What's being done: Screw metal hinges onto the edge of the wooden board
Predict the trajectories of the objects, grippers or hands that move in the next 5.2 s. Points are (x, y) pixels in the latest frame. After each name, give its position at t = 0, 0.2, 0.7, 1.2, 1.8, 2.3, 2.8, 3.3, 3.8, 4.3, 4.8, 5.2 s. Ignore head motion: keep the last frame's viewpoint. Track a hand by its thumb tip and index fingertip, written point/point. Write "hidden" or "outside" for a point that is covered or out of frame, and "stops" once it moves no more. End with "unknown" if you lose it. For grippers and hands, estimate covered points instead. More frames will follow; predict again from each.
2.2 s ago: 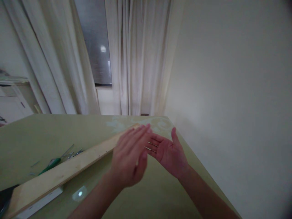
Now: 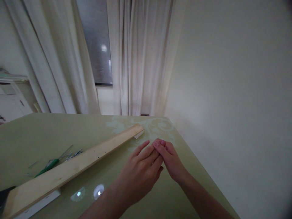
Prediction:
long wooden board: (89, 157) (89, 157) (89, 157) (89, 157) (89, 157) (89, 157) (99, 151) (101, 151) (125, 165) (137, 163) (136, 166) (135, 168)
right hand: (154, 142)/(155, 152) (153, 142)/(157, 155) (153, 141)/(153, 150) (153, 143)/(148, 148) (137, 195)/(134, 180) (140, 163)/(144, 154) (135, 133)/(133, 127) (135, 134)/(134, 130) (170, 162)/(163, 148) (188, 174)/(178, 156) (169, 179)/(161, 153) (106, 217)/(111, 182)

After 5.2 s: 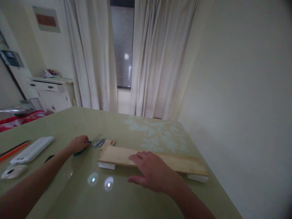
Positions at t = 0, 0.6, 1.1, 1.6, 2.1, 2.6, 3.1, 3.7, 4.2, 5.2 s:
green-handled screwdriver: (87, 145) (131, 134) (166, 127) (164, 128) (165, 128) (166, 128) (165, 128) (163, 138) (169, 134) (169, 140)
small metal hinge: hidden hidden hidden hidden hidden hidden (95, 142) (152, 139) (155, 139) (155, 138)
left hand: (91, 145)/(88, 145) (132, 134)/(129, 133) (115, 135)/(113, 133) (95, 146)/(95, 145) unknown
right hand: (126, 185)/(129, 163) (136, 144)/(139, 135) (161, 132)/(162, 135) (160, 131)/(163, 138) (161, 132)/(166, 139) (162, 131)/(165, 137) (162, 131)/(165, 137) (153, 140)/(153, 140) (157, 134)/(158, 141) (157, 141)/(157, 136)

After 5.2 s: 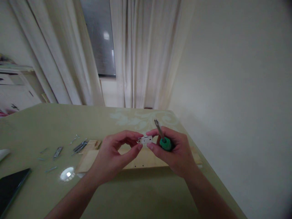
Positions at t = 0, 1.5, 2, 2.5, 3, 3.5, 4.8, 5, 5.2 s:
green-handled screwdriver: (164, 141) (161, 148) (161, 145) (160, 135) (160, 138) (148, 151) (160, 143) (155, 146) (151, 148)
small metal hinge: (145, 140) (146, 143) (146, 141) (144, 141) (143, 145) (141, 157) (140, 166) stops
left hand: (141, 144)/(142, 139) (146, 150)/(148, 144) (143, 144)/(147, 143) (144, 142)/(145, 145) (143, 143)/(144, 141) (136, 157)/(136, 155) (133, 170)/(137, 168) stops
right hand: (148, 144)/(148, 137) (152, 152)/(146, 142) (152, 150)/(146, 140) (146, 140)/(147, 141) (146, 146)/(145, 137) (143, 159)/(141, 150) (155, 141)/(161, 134) (150, 144)/(155, 137) (146, 146)/(150, 141)

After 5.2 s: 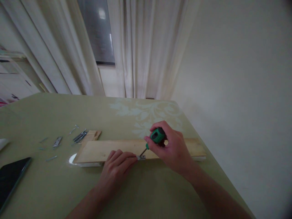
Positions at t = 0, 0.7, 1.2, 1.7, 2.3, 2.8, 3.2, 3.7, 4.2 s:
green-handled screwdriver: (153, 141) (152, 144) (151, 143) (152, 142) (149, 139) stops
small metal screw: hidden hidden hidden hidden hidden hidden (123, 129) (137, 154) (138, 157)
left hand: (134, 161)/(137, 160) (135, 159)/(137, 157) (135, 159)/(136, 157) (136, 160)/(136, 157) (71, 130)/(72, 133) unknown
right hand: (147, 139)/(152, 133) (146, 144)/(150, 140) (146, 142)/(150, 139) (147, 141)/(152, 138) (141, 138)/(149, 137) (138, 141)/(145, 140) (139, 139)/(146, 136) (140, 140)/(146, 136) (138, 141)/(144, 138)

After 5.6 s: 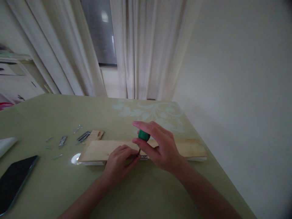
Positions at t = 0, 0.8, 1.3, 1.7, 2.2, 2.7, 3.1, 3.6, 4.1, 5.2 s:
green-handled screwdriver: (143, 137) (137, 136) (140, 140) (138, 140) (137, 137) (138, 140) (138, 141) (140, 140) (145, 139) (142, 138)
right hand: (137, 142)/(132, 123) (135, 136)/(123, 121) (132, 141)/(127, 126) (137, 137)/(127, 124) (133, 137)/(126, 121) (136, 138)/(126, 122) (133, 143)/(130, 126) (141, 135)/(131, 120) (137, 140)/(132, 119) (139, 138)/(131, 118)

